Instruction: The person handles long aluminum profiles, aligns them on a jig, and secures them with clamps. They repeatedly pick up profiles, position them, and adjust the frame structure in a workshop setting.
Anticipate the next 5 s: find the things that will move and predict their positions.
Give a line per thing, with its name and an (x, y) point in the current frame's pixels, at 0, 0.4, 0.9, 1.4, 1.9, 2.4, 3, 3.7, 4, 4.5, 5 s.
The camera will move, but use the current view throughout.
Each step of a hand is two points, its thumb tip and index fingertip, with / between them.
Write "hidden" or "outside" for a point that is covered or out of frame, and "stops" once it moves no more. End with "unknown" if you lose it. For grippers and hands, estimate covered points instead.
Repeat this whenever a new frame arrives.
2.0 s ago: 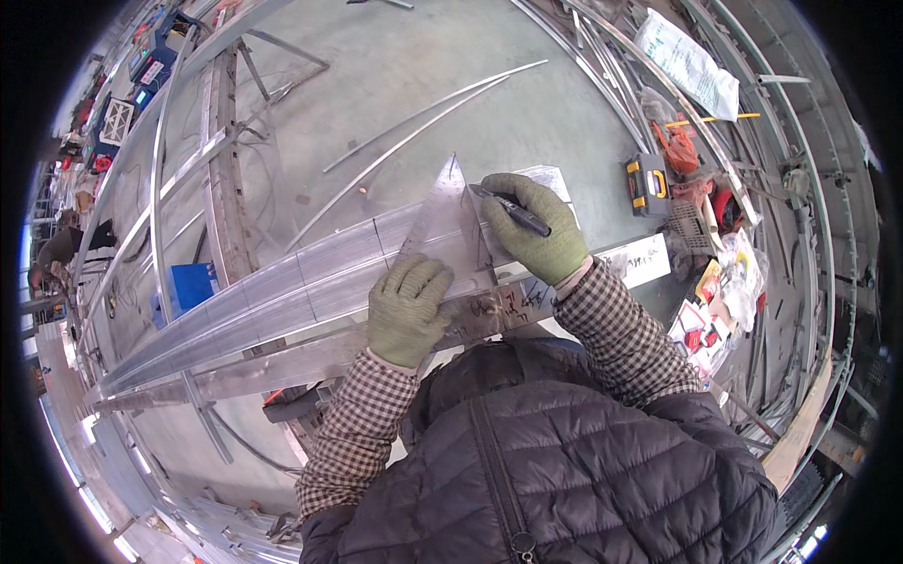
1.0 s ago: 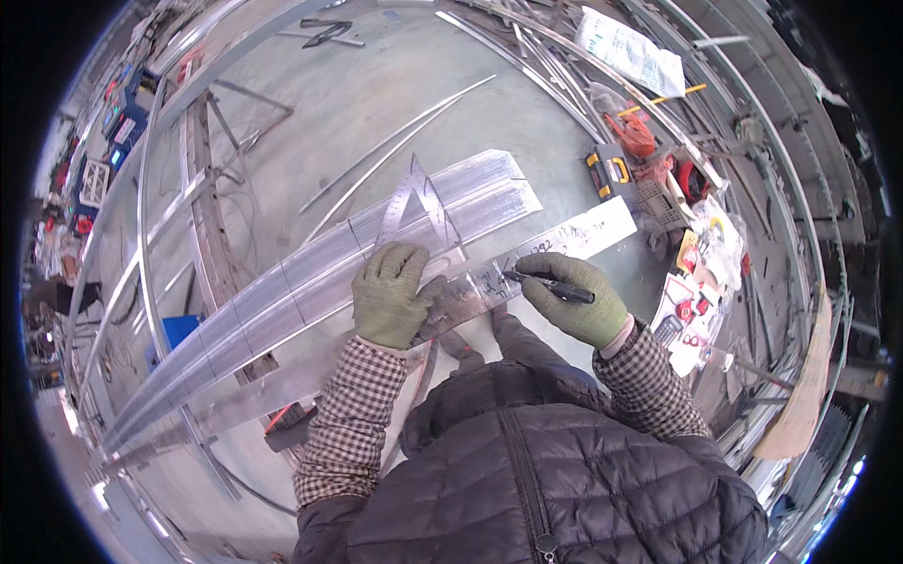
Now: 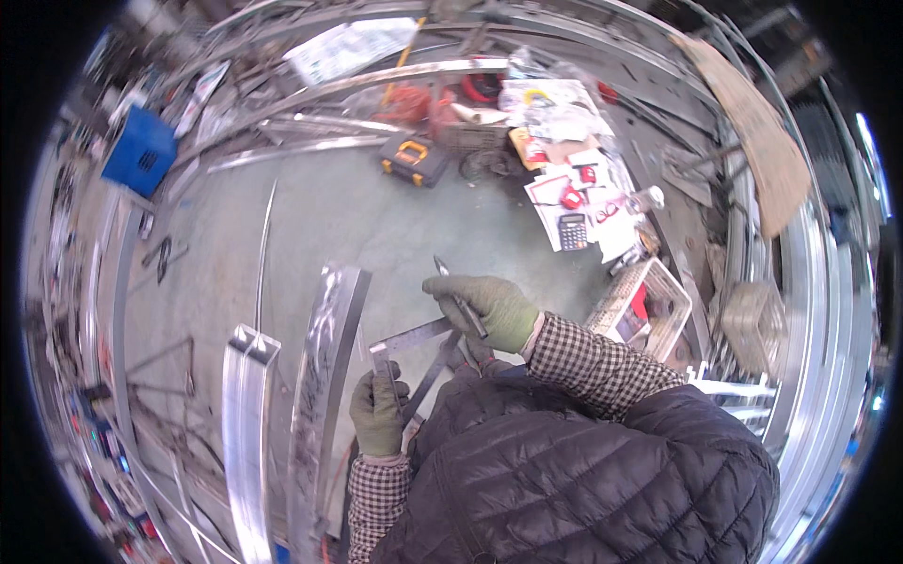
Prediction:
metal triangle square: (416, 364) (484, 318) (571, 212) (588, 179) (594, 183) stops
black marker pen: (460, 298) (555, 300) (570, 244) (580, 202) (586, 170) (582, 168) (602, 156) (629, 140) (607, 168) (584, 185) (565, 181)
left hand: (382, 373)/(395, 371) (456, 294)/(464, 303) (479, 257)/(473, 264) (527, 249)/(520, 263) (601, 170)/(579, 176) (587, 154)/(571, 170) (595, 157)/(587, 169) (603, 137)/(604, 144) (583, 164)/(573, 178) (556, 180)/(558, 174) (512, 132)/(514, 129)
right hand: (449, 306)/(432, 291) (542, 301)/(533, 284) (596, 224)/(593, 209) (605, 185)/(601, 176) (586, 175)/(582, 160) (583, 168)/(590, 165) (621, 169)/(628, 173) (635, 119)/(622, 128) (610, 157)/(594, 164) (585, 177)/(572, 177) (564, 172)/(555, 185)

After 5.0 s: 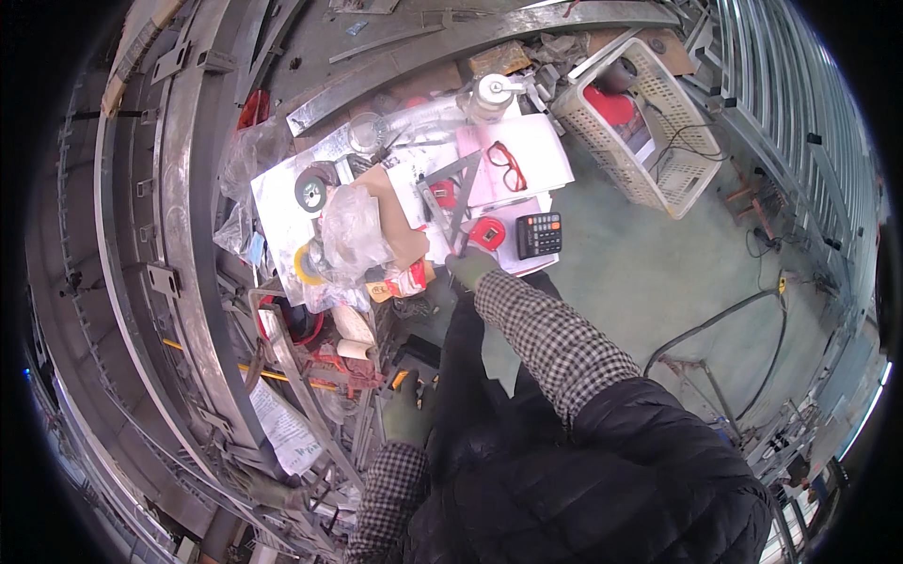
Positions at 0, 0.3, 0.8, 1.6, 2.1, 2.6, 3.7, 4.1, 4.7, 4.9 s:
black marker pen: (457, 251) (424, 221) hidden hidden hidden hidden hidden hidden hidden hidden
long marked aluminum profile: hidden hidden (675, 455) (675, 455) (675, 455) (675, 455) (675, 455) (743, 472) (763, 475) (757, 475)
left hand: (429, 387)/(414, 369) (407, 400)/(402, 391) (409, 317)/(389, 312) (655, 262)/(641, 252) (721, 246)/(710, 237) (768, 282)/(762, 272) (798, 343)/(795, 333) (789, 405)/(787, 400) (758, 469)/(750, 484) (753, 466)/(741, 483)
right hand: (447, 257)/(460, 260) (446, 255)/(463, 247) (595, 342)/(591, 340) (679, 499)/(677, 498) (659, 509)/(646, 529) (691, 500)/(679, 515) (681, 498)/(673, 508) (719, 497)/(714, 493) (754, 453)/(745, 451) (756, 447)/(745, 441)

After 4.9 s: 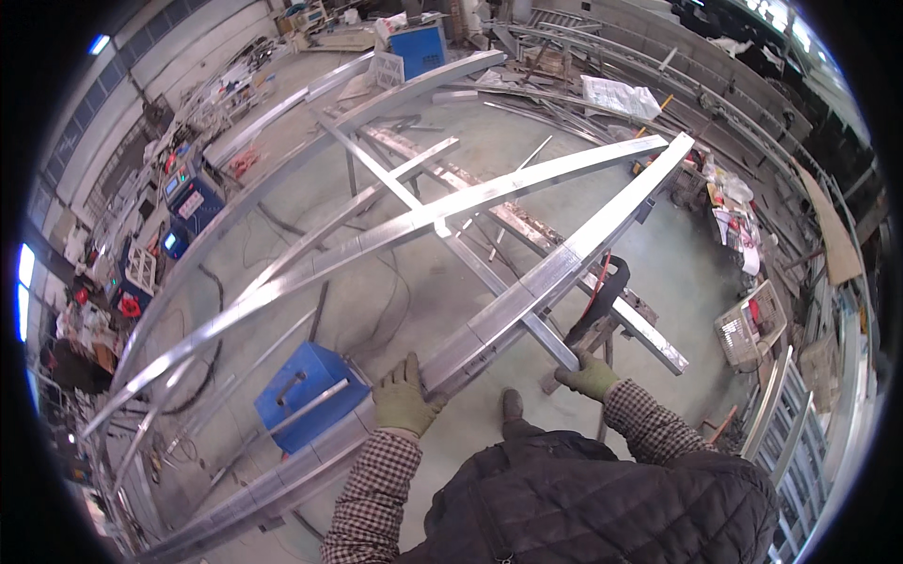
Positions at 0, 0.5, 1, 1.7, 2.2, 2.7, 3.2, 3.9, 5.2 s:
long marked aluminum profile: (360, 420) (386, 428) (433, 411) (416, 423) (424, 420) (429, 423) (421, 412) (413, 407) (400, 401)
long marked aluminum profile: (282, 285) (282, 285) (282, 285) (282, 285) (282, 285) (289, 206) (204, 218) stops
short square metal tube: (451, 240) (440, 237) (440, 230) (472, 218) (466, 213) (487, 189) (543, 250) (585, 289) (544, 183)
left hand: (443, 398)/(407, 352) (441, 403)/(414, 371) (438, 406)/(420, 373) (427, 416)/(407, 377) (433, 416)/(412, 375) (430, 420)/(412, 379) (425, 408)/(403, 367) (418, 402)/(399, 361) (411, 403)/(392, 363)
right hand: (558, 375)/(572, 356) (559, 387)/(567, 372) (568, 386)/(575, 371) (600, 343)/(602, 331) (632, 334)/(625, 324) (665, 294)/(660, 289) (688, 366)/(700, 358) (574, 325)/(579, 311) (550, 275)/(558, 257)

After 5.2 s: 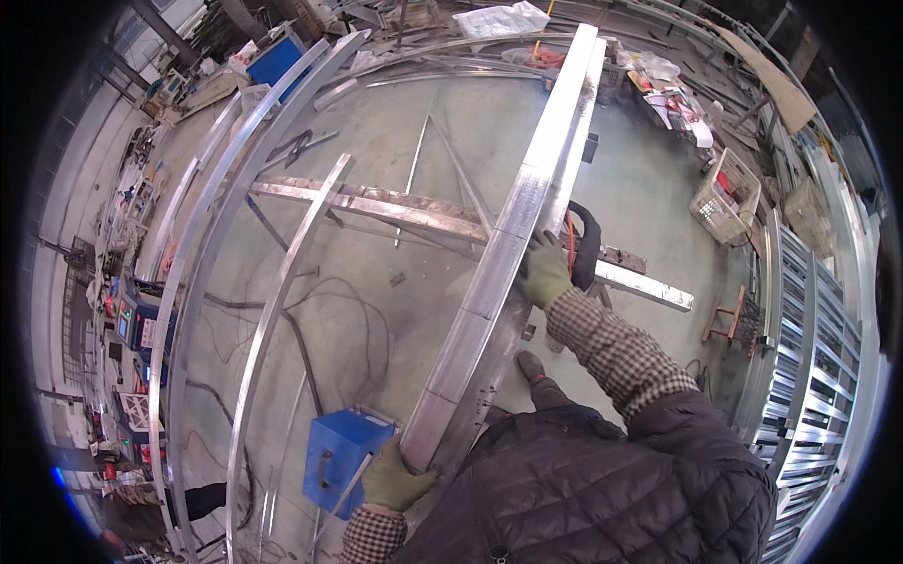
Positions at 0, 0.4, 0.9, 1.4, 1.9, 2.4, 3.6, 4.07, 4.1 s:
long marked aluminum profile: (426, 434) (443, 434) (466, 426) (455, 470) (355, 559) stops
left hand: (438, 470)/(400, 438) (451, 466)/(413, 436) (463, 461)/(432, 443) (468, 470)/(432, 467) (538, 540)/(537, 537) outside outside outside outside
right hand: (513, 269)/(514, 244) (557, 249)/(554, 231) (523, 309)/(516, 281) (483, 449)/(439, 438) (419, 501)/(393, 485) (362, 555)/(349, 538) outside/(310, 562) outside outside

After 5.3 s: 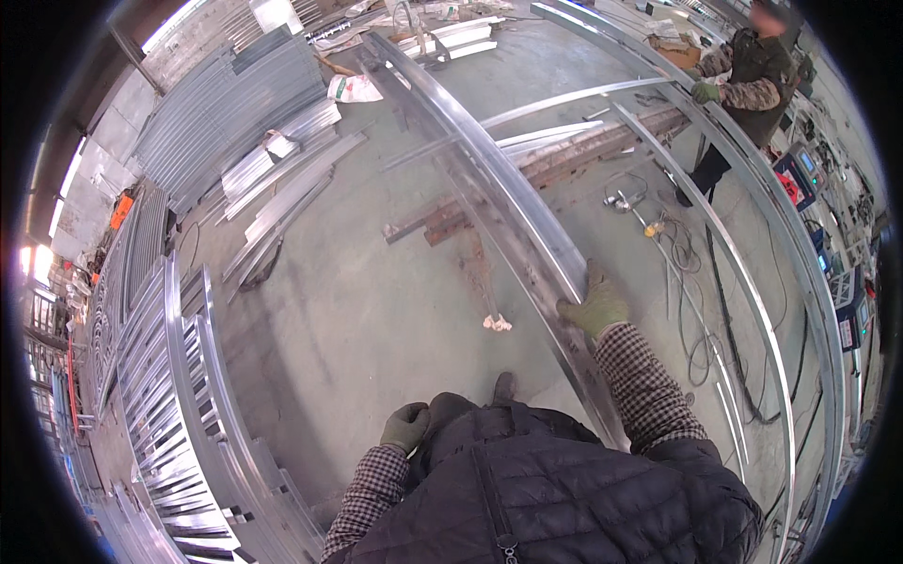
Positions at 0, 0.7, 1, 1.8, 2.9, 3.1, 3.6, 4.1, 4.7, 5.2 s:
long marked aluminum profile: (564, 268) (554, 277) (548, 289) (535, 274) (623, 425) (640, 463) (656, 513) (674, 551) outside outside
left hand: (429, 412)/(426, 408) (509, 251)/(547, 221) (513, 253)/(537, 245) (493, 236)/(510, 217) (481, 257)/(511, 239) (484, 241)/(498, 223) (480, 239)/(498, 218) (536, 314)/(553, 288) (652, 539)/(676, 516) (647, 527)/(660, 503)
right hand: (565, 308)/(597, 262) (557, 336)/(590, 301) (556, 347)/(582, 320) (553, 331)/(575, 328) (560, 373)/(580, 362) (579, 417)/(605, 409) (612, 476)/(638, 465) (629, 506)/(651, 500) outside outside

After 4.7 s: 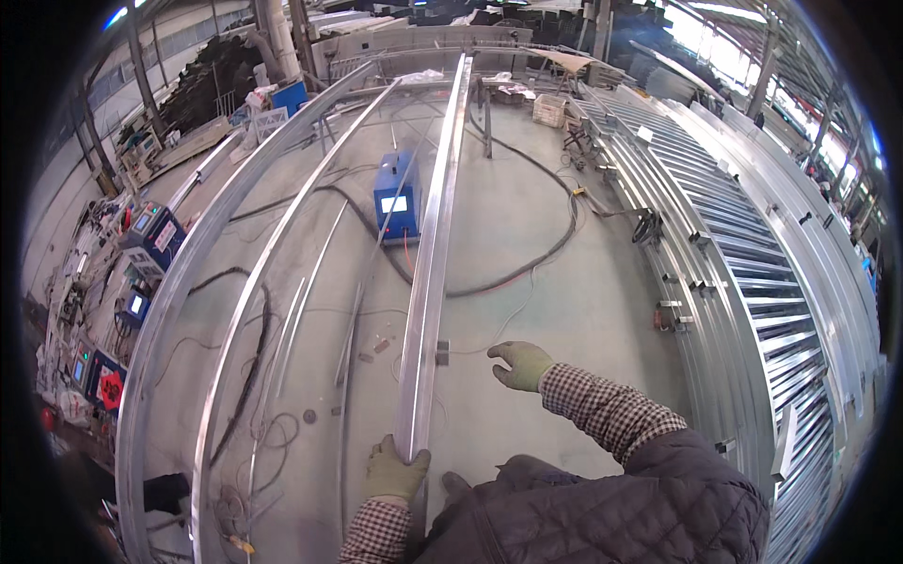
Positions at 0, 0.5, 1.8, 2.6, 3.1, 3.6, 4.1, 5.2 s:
long marked aluminum profile: (423, 310) (428, 232) (436, 230) (436, 293) (415, 389) (390, 457) outside outside
left hand: (426, 455)/(386, 441) (422, 445)/(394, 456) (435, 458)/(412, 466) (443, 459)/(415, 460) (431, 418)/(399, 421) (483, 471)/(467, 472) outside outside
right hand: (497, 370)/(494, 353) (439, 293)/(419, 278) (447, 302)/(431, 284) (455, 294)/(440, 285) (444, 276)/(424, 266) (401, 365)/(397, 356) outside outside

